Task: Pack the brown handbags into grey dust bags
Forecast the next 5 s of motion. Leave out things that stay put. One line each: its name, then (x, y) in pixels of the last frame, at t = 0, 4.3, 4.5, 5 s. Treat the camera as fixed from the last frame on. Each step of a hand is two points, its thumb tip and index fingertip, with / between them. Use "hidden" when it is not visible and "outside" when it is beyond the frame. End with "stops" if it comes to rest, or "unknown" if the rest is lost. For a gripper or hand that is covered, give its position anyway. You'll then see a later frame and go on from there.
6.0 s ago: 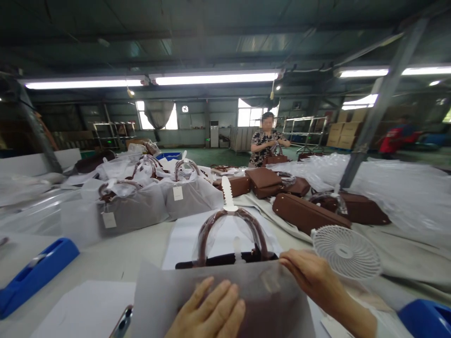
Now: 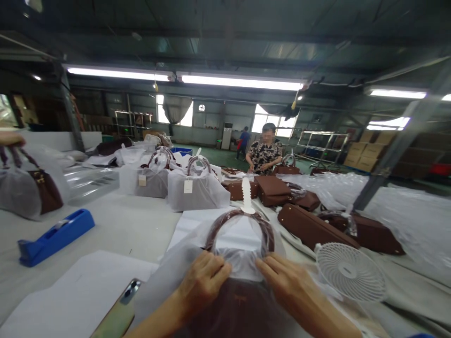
left hand: (222, 267)/(230, 267) (250, 307)/(256, 290) (245, 305)/(246, 289) (247, 292)/(249, 268)
right hand: (268, 267)/(257, 273) (265, 286)/(252, 284) (250, 277)/(242, 282) (243, 278)/(238, 289)

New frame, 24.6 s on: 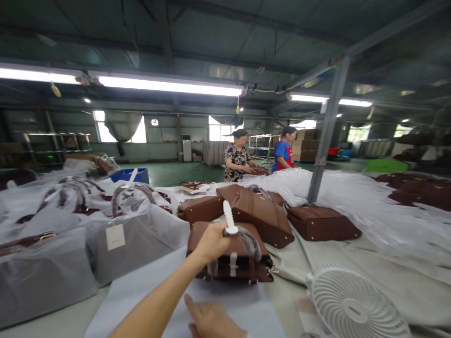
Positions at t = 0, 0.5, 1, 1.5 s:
brown leather handbag: (227, 252) outside outside outside
left hand: (236, 234)/(234, 239) (224, 177)/(209, 185) (190, 326)/(177, 291) outside/(91, 333)
right hand: (190, 330)/(188, 307) outside/(294, 300) outside outside/(256, 321)

